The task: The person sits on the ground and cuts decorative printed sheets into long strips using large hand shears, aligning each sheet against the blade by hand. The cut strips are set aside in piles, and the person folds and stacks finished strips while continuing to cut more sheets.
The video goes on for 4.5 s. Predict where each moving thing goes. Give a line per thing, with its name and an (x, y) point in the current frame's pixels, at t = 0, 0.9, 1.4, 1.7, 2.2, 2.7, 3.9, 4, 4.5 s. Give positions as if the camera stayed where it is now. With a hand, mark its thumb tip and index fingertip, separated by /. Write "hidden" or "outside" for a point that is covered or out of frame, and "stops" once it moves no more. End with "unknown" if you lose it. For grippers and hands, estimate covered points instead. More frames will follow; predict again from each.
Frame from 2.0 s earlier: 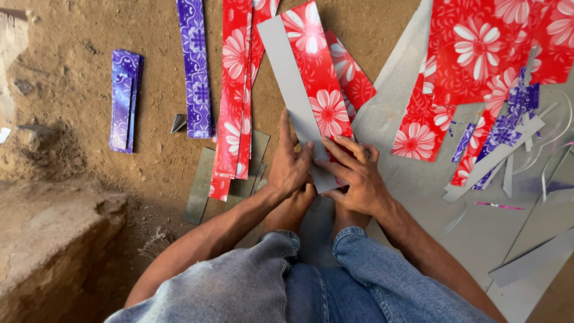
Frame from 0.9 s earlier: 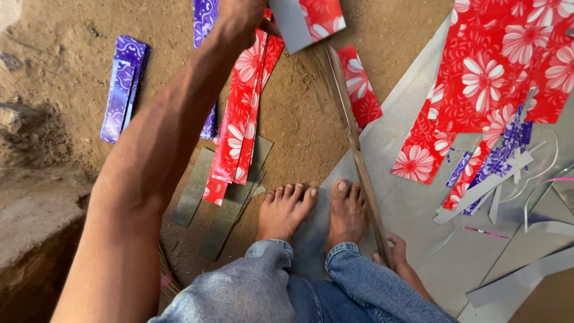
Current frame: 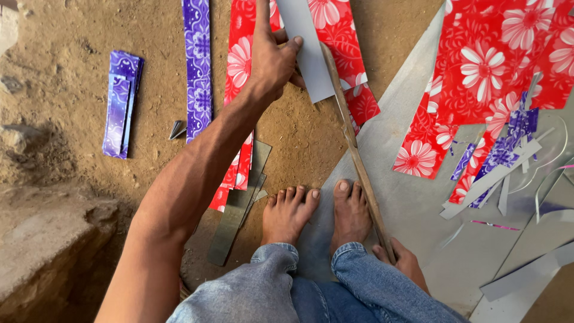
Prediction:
template strip, grey back and purple floral front: (305, 47) (305, 57) (311, 75) (309, 67) (314, 87) (314, 101) (230, 75) (233, 79) (300, 141)
large metal hand shears: (351, 139) (348, 150) (358, 175) (357, 175) (362, 178) (351, 157) stops
red floral sheet: (341, 40) (338, 58) (346, 75) (345, 74) (349, 87) (347, 95) (349, 99) (361, 102) (306, 123)
red floral cut strip: hidden hidden (348, 173) (347, 172) (354, 190) (357, 200) (235, 100) stops
left hand: (295, 40)/outside (314, 96)/(282, 53) (310, 90)/(282, 45) (309, 83)/(281, 39) (313, 99)/(283, 57) (311, 104)/(282, 64) (242, 110)/(222, 86) (253, 118)/(236, 84) (305, 177)/(292, 142)
right hand: (375, 246)/(379, 249) (371, 242)/(376, 248) (374, 250)/(377, 241) (372, 248)/(376, 247) (376, 238)/(378, 232) (373, 223)/(376, 221) (367, 149)/(384, 133) (377, 146)/(384, 139) (317, 200)/(319, 188)

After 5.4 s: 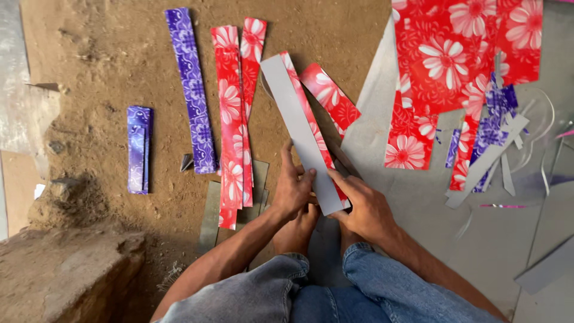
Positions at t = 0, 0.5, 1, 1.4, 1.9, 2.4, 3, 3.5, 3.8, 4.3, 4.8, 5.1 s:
template strip, grey back and purple floral front: (301, 135) (299, 127) (250, 42) (272, 61) (274, 60) (279, 71) (285, 83) (298, 102) (314, 122) (308, 117) (313, 128) (287, 117)
large metal hand shears: (339, 157) (339, 157) (341, 144) (345, 145) (343, 145) (342, 145) (350, 159) (357, 173) (363, 179) (355, 171) (350, 165) (334, 154)
red floral sheet: (312, 126) (312, 121) (263, 34) (280, 44) (282, 42) (282, 43) (282, 50) (294, 66) (319, 100) (320, 107) (329, 120) (330, 124)
red floral cut strip: hidden hidden hidden hidden hidden hidden hidden hidden hidden (354, 194) (360, 205) (328, 199)
left hand: (312, 170)/(289, 140) (307, 160)/(279, 121) (230, 19)/(220, 11) (266, 63)/(227, 28) (271, 66)/(232, 30) (287, 91)/(251, 55) (303, 118)/(271, 88) (314, 137)/(283, 106) (323, 149)/(294, 115) (301, 117)/(270, 87) (305, 124)/(274, 93) (280, 122)/(249, 85)
right hand: (330, 212)/(329, 169) (337, 213)/(345, 167) (383, 239)/(389, 236) (389, 243)/(390, 240) (387, 238)/(392, 237) (388, 240)/(395, 225) (386, 239)/(391, 233) (385, 237)/(396, 245) (387, 234)/(391, 224) (383, 236)/(392, 241) (375, 215)/(386, 224) (372, 230)/(389, 238)

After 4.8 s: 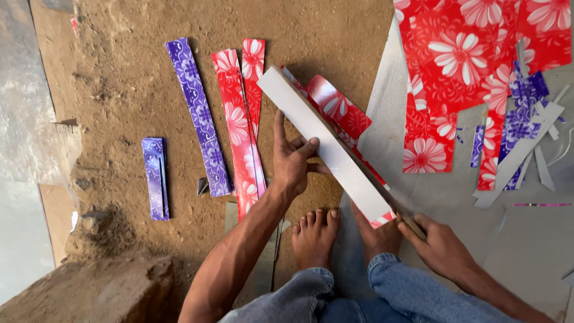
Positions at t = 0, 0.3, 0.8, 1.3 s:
template strip, grey back and purple floral front: (325, 144) (296, 136) (241, 123) (231, 136)
large metal hand shears: (368, 175) (350, 165) stops
red floral cut strip: (383, 220) (348, 216) (256, 216) (247, 144)
left hand: (316, 141)/(281, 111) (290, 143)/(254, 108) (257, 152)/(226, 132) (226, 158)/(221, 142)
right hand: (401, 227)/(414, 234) (399, 242)/(419, 248) (389, 198)/(399, 188) (370, 170)/(376, 157)

